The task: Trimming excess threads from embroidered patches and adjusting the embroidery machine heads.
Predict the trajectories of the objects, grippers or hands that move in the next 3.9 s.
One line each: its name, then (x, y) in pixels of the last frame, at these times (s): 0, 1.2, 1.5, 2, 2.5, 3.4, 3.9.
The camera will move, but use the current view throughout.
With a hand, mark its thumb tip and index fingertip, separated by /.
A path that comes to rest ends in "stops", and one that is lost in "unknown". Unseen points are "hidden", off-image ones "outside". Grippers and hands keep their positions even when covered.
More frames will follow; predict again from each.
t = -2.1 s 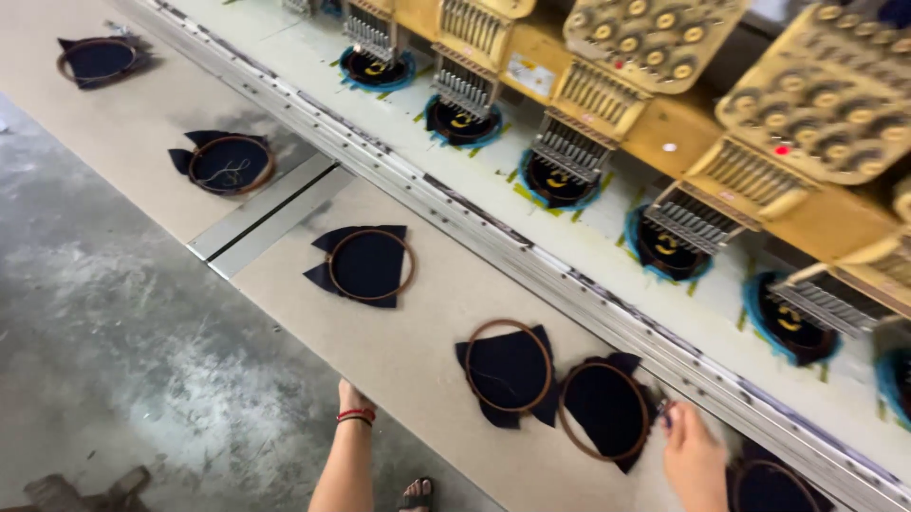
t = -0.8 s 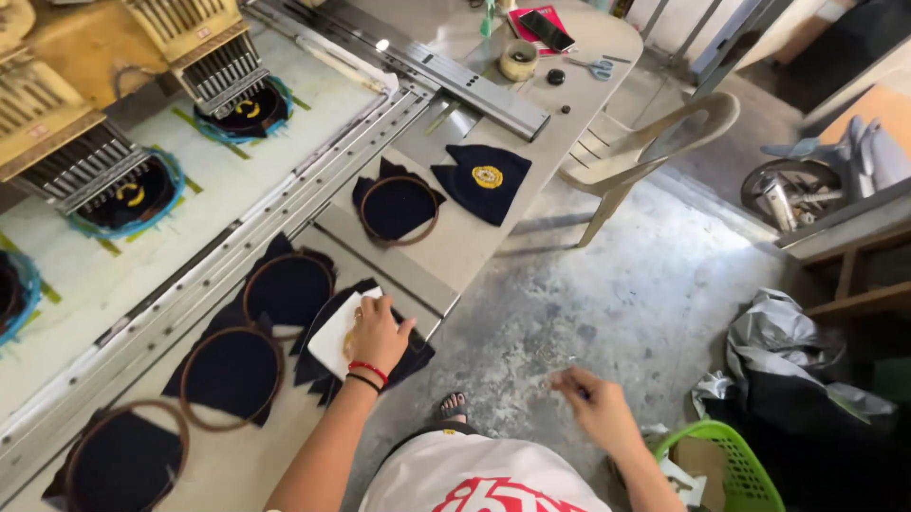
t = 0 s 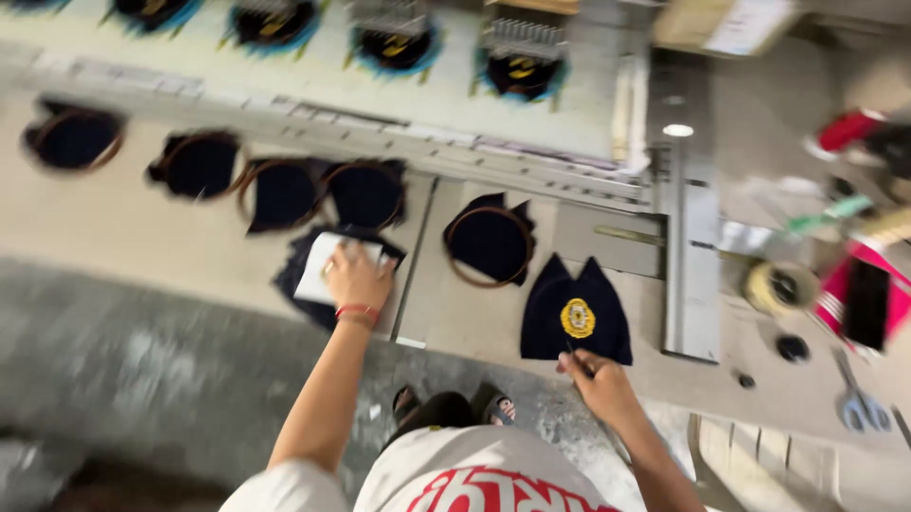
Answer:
navy fabric panel with gold embroidered badge: (339, 273) outside outside outside outside outside outside
white backing sheet: (325, 267) (323, 463) outside outside stops
small thread snips: (579, 361) outside outside outside outside outside outside
left hand: (393, 262)/(355, 246) outside outside outside outside outside outside
right hand: (564, 357)/(560, 375) outside outside outside outside outside outside

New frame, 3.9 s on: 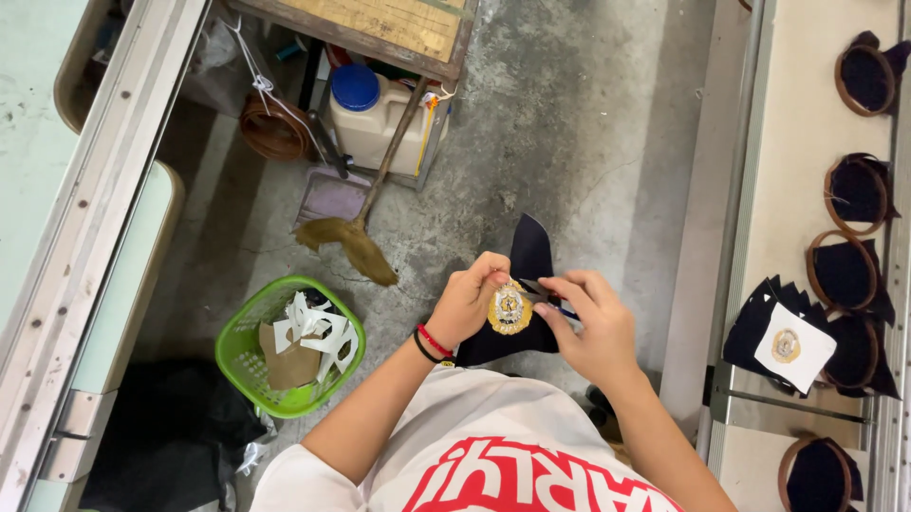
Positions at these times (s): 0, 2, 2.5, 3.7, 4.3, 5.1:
navy fabric panel with gold embroidered badge: (511, 306) (609, 262) (673, 311) outside outside (849, 461)
small thread snips: (548, 297) (716, 274) (805, 369) outside outside outside
left hand: (507, 271)/(508, 276) (276, 323)/(238, 331) (677, 332)/(681, 275) outside outside (890, 505)/outside
right hand: (539, 303)/(543, 284) (665, 260)/(670, 251) (759, 326)/(754, 342) outside outside outside

